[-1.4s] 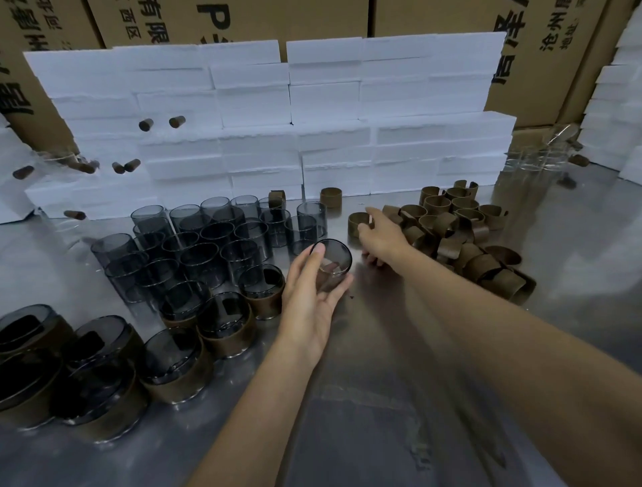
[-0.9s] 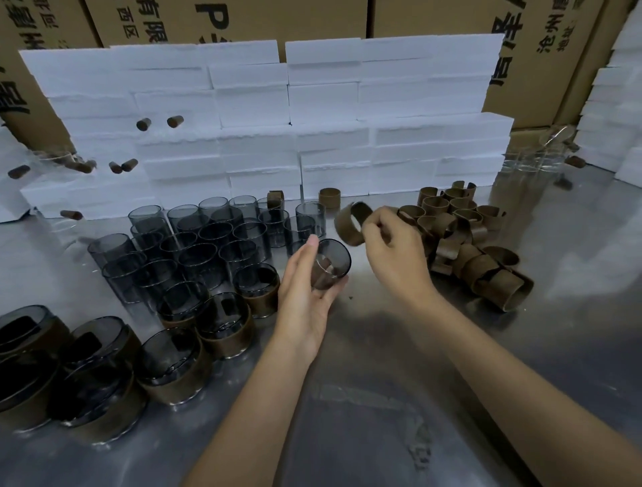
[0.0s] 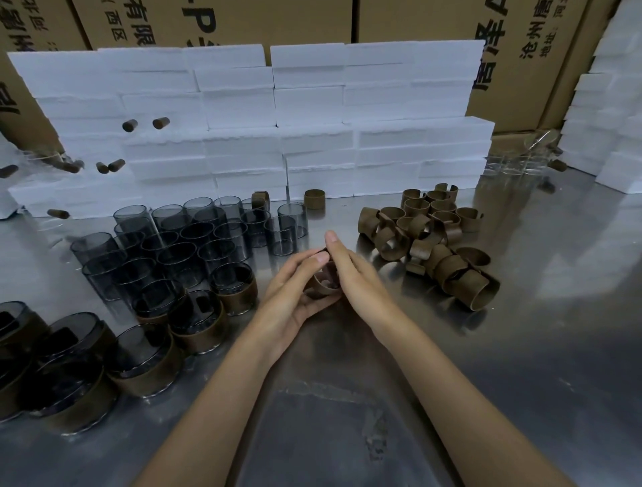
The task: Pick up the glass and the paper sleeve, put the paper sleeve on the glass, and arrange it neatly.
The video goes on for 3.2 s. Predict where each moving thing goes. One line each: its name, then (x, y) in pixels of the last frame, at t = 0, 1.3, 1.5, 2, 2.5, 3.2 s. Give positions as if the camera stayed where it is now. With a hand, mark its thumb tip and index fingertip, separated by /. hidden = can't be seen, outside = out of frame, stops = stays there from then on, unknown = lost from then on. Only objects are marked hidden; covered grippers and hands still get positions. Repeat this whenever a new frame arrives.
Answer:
smoky gray glass: (321, 274) (345, 288) (333, 290) (331, 306) (332, 313) (321, 258)
brown paper sleeve: (324, 278) (341, 291) (333, 296) (331, 326) (332, 314) (320, 261)
left hand: (326, 253)/(331, 252) (338, 263)/(347, 266) (313, 258)/(336, 269) (319, 259)/(329, 273) (322, 248)/(320, 288) (303, 250)/(329, 251)
right hand: (326, 230)/(311, 255) (348, 254)/(341, 264) (346, 256)/(342, 269) (332, 254)/(341, 276) (327, 256)/(346, 283) (354, 228)/(335, 231)

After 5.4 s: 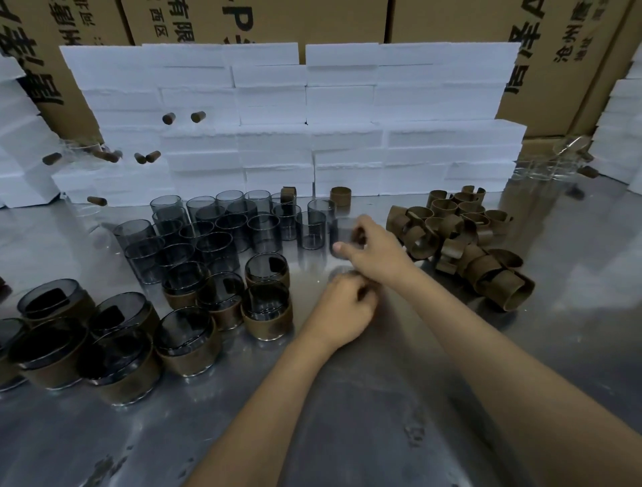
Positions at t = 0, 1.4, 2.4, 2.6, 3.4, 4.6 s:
smoky gray glass: (347, 238) (366, 262) (369, 272) (360, 261) (371, 240) (372, 259)
left hand: (371, 290)/(383, 294) (370, 241)/(378, 254) (354, 244)/(372, 272) (334, 243)/(347, 253) (376, 247)/(361, 223) (358, 242)/(369, 243)
right hand: (332, 244)/(350, 241) (378, 231)/(348, 250) (397, 245)/(368, 267) (385, 238)/(373, 260) (395, 224)/(356, 240) (372, 236)/(372, 246)

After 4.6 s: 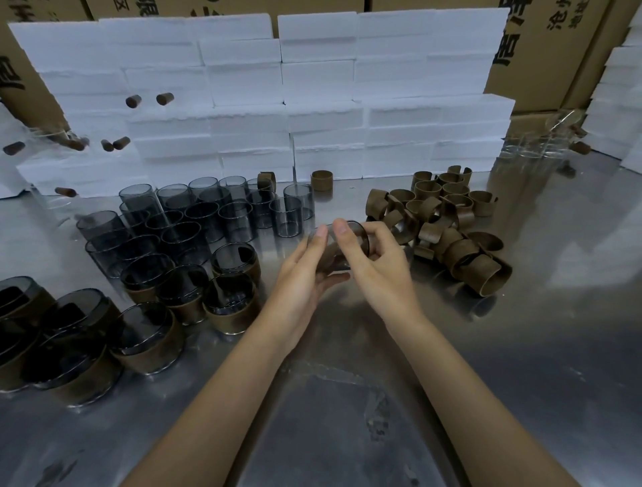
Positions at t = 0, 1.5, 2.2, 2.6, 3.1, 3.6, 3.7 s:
smoky gray glass: (342, 247) (316, 255) (316, 250) (319, 257) (354, 271) (332, 278) (325, 284)
brown paper sleeve: (400, 226) (332, 251) (324, 254) (321, 266) (354, 279) (333, 299) (326, 303)
left hand: (325, 230)/(340, 229) (339, 236)/(328, 230) (324, 238)/(319, 235) (323, 240)/(322, 238) (357, 248)/(358, 236) (318, 234)/(335, 244) (310, 232)/(329, 246)
right hand: (337, 223)/(341, 233) (340, 242)/(331, 224) (330, 204)/(305, 241) (337, 219)/(322, 241) (358, 225)/(347, 243) (335, 225)/(334, 247) (324, 229)/(326, 250)

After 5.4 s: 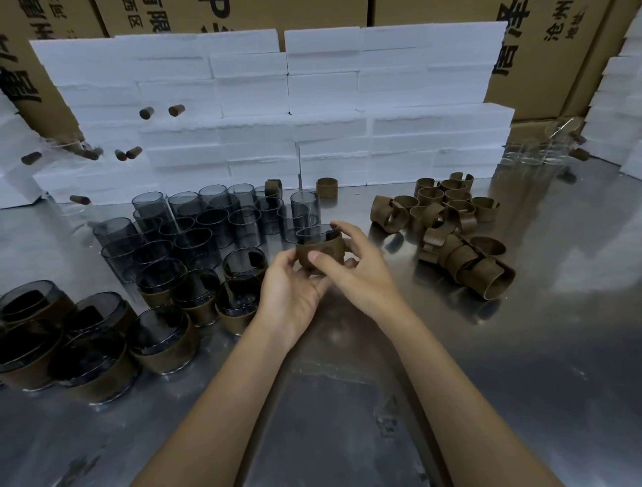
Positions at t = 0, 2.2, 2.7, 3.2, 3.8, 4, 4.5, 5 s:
smoky gray glass: (320, 247) (257, 282) stops
brown paper sleeve: (320, 252) (258, 297) stops
smoky gray glass: (197, 249) (269, 196) (337, 250) (337, 242) (337, 249) (337, 245) (344, 250) (342, 255)
right hand: (310, 257)/(327, 224) (254, 190)/(275, 191) (351, 217)/(337, 237) (349, 213)/(335, 240) (362, 230)/(345, 253) (359, 225)/(357, 247) (364, 226)/(328, 247) (352, 221)/(332, 250)

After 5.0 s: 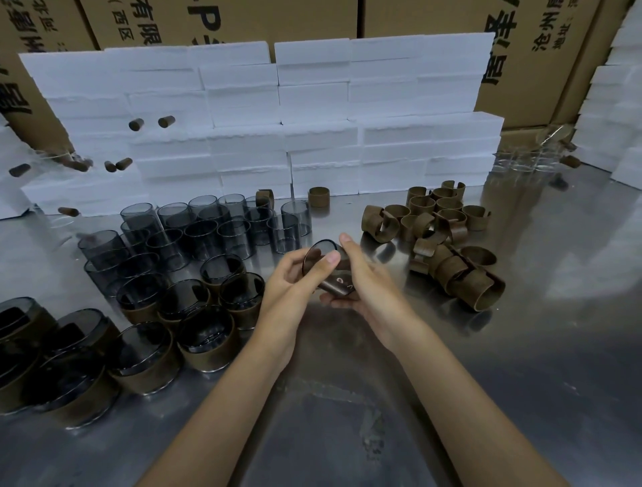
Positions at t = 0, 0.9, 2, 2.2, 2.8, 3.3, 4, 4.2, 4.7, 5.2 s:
smoky gray glass: (329, 268) (334, 264) (322, 272) (323, 272) (310, 271) (317, 274) (327, 275) (333, 273) (344, 298) (324, 319)
brown paper sleeve: (424, 224) (424, 224) (426, 226) (426, 226) (325, 263) (323, 274) (329, 283) (334, 284) (345, 306) (325, 319)
left hand: (332, 256)/(323, 252) (325, 253)/(327, 250) (330, 271)/(326, 249) (331, 270)/(329, 247) (319, 254)/(324, 245) (321, 249)/(332, 250) (325, 263)/(333, 261) (331, 266)/(332, 255) (343, 256)/(354, 262) (319, 260)/(316, 285)
right hand: (339, 233)/(320, 263) (342, 234)/(338, 255) (444, 230)/(437, 215) (441, 212)/(431, 207) (328, 254)/(308, 253) (325, 226)/(307, 251) (343, 237)/(321, 259) (345, 240)/(325, 255) (346, 250)/(349, 266) (323, 262)/(330, 275)

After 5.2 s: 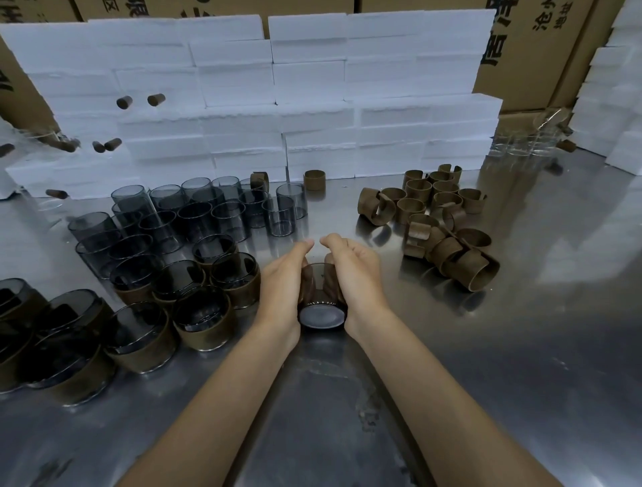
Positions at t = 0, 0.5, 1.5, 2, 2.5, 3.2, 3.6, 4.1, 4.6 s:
smoky gray glass: (321, 296) (321, 295) (292, 223) (306, 258) (277, 262) stops
brown paper sleeve: (321, 299) (322, 294) (298, 227) (311, 268) (278, 281) stops
smoky gray glass: (131, 250) (131, 250) (131, 250) (131, 250) (131, 250) (199, 195) (357, 231) (348, 236) (341, 244)
left hand: (315, 241)/(312, 265) (319, 234)/(315, 267) (277, 224)/(308, 224) (299, 237)/(301, 208) (185, 208)/(209, 188) (186, 185)/(190, 197) (342, 205)/(358, 217) (318, 223)/(329, 218) (343, 211)/(362, 230)
right hand: (320, 243)/(326, 256) (328, 230)/(345, 260) (296, 239)/(312, 216) (294, 281)/(322, 235) (283, 258)/(305, 232) (314, 231)/(323, 228) (367, 193)/(326, 220) (376, 217)/(348, 234) (342, 210)/(321, 231)

